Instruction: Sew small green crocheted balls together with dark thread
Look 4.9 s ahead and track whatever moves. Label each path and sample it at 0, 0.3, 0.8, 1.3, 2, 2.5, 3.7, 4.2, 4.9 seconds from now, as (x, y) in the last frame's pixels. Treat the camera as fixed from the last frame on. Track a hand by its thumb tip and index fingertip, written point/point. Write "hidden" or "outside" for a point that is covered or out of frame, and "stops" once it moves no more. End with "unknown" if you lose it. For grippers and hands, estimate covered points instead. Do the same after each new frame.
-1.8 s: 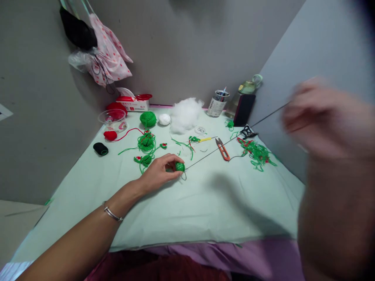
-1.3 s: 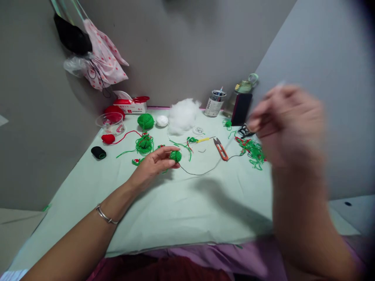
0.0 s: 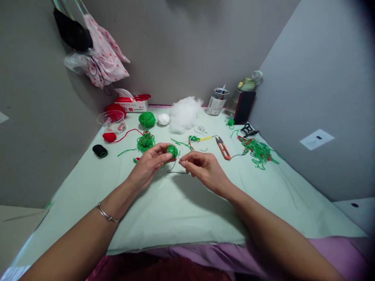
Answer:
small green crocheted ball: (172, 151) (173, 152) (175, 154) (175, 156) (173, 157) (176, 156) (178, 159) stops
needle with dark thread: (178, 172) (178, 172) (177, 172) (176, 173) (190, 174) (204, 174) (188, 174) stops
left hand: (173, 153)/(174, 148) (174, 155)/(174, 149) (176, 156)/(174, 153) (177, 160)/(173, 154) (175, 162)/(174, 155) (177, 159)/(177, 153) (179, 163)/(179, 155) (179, 165)/(179, 157) (179, 164)/(176, 158)
right hand: (180, 162)/(180, 166) (180, 163)/(179, 167) (178, 160)/(180, 165) (180, 158)/(185, 159) unknown

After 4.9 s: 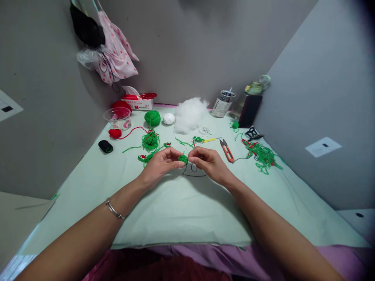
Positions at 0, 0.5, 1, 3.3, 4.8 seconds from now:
small green crocheted ball: (183, 160) (181, 160) (182, 160) (176, 150) (178, 152)
needle with dark thread: (193, 175) (192, 175) (193, 175) (213, 201) (188, 182)
left hand: (185, 164)/(182, 157) (187, 165)/(179, 157) (189, 166)/(182, 155) (179, 154)/(178, 144) (180, 152)/(176, 146)
right hand: (187, 158)/(190, 162) (186, 163)/(183, 160) (187, 164)/(180, 156) (254, 140)/(239, 137) (185, 162)/(185, 166)

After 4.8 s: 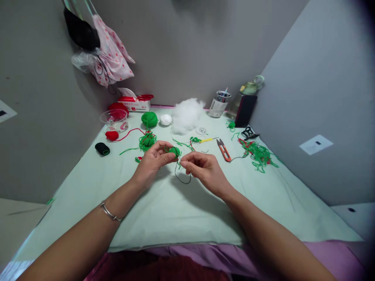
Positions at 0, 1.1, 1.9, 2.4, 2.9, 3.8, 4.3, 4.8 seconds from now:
needle with dark thread: (184, 182) (185, 182) (183, 182) (208, 152) (205, 189) (178, 174) stops
left hand: (177, 153)/(172, 147) (179, 155)/(173, 152) (181, 160)/(177, 154) (178, 161)/(178, 153) (179, 161)/(180, 149) (173, 152)/(171, 144) (175, 154)/(174, 145) (175, 156)/(174, 146)
right hand: (181, 162)/(181, 166) (181, 161)/(181, 164) (182, 157)/(186, 158) (249, 121)/(242, 131) (260, 118)/(251, 105) (189, 153)/(188, 137) (185, 159)/(182, 161) (185, 159)/(182, 163)

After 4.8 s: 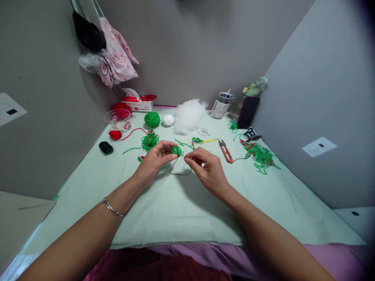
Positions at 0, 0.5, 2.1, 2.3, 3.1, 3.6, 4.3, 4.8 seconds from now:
small green crocheted ball: (176, 151) (178, 153) (180, 160) (182, 160) (179, 157) (181, 158) (183, 159) (186, 165)
needle with dark thread: (180, 173) (180, 174) hidden hidden (181, 168) (183, 167) (186, 165) (181, 173)
left hand: (178, 156)/(177, 146) (179, 156)/(178, 148) (182, 165)/(185, 157) (183, 163)/(186, 155) (181, 158)/(181, 154) (182, 162)/(181, 154) (184, 162)/(185, 156) (187, 168)/(186, 161)

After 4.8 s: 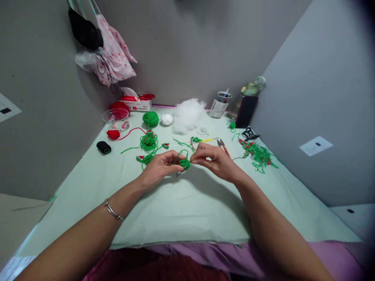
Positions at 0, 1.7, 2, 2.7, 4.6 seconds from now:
small green crocheted ball: (184, 164) (173, 157) (176, 153) (176, 154) (170, 157)
needle with dark thread: (180, 173) hidden hidden (182, 163) hidden
left hand: (185, 168)/(184, 160) (180, 161)/(175, 155) (179, 158)/(177, 151) (179, 159)/(177, 151) (177, 158)/(170, 153)

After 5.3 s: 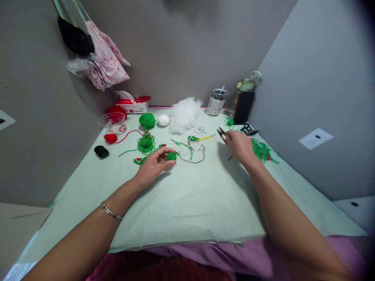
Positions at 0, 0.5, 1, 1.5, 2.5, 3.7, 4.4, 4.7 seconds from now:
small green crocheted ball: (171, 157) (173, 157) (179, 162) (184, 166) (187, 169) (183, 167) (178, 161) (180, 162)
orange thread snips: (224, 137) (188, 158) (199, 149) (200, 148) (198, 153) (202, 152) (206, 148) (206, 149)
left hand: (176, 162)/(177, 153) (176, 161)/(169, 152) (181, 167)/(178, 158) (181, 164)/(178, 164) (183, 166)/(184, 159) (180, 162)/(178, 158) (180, 160)/(185, 158) (179, 161)/(185, 158)
right hand: (227, 137)/(224, 139) (187, 163)/(187, 163) (188, 157)/(190, 160) (190, 157)/(191, 158) (189, 162)/(190, 164) (192, 161)/(191, 165) (194, 156)/(194, 159) (194, 156)/(194, 159)

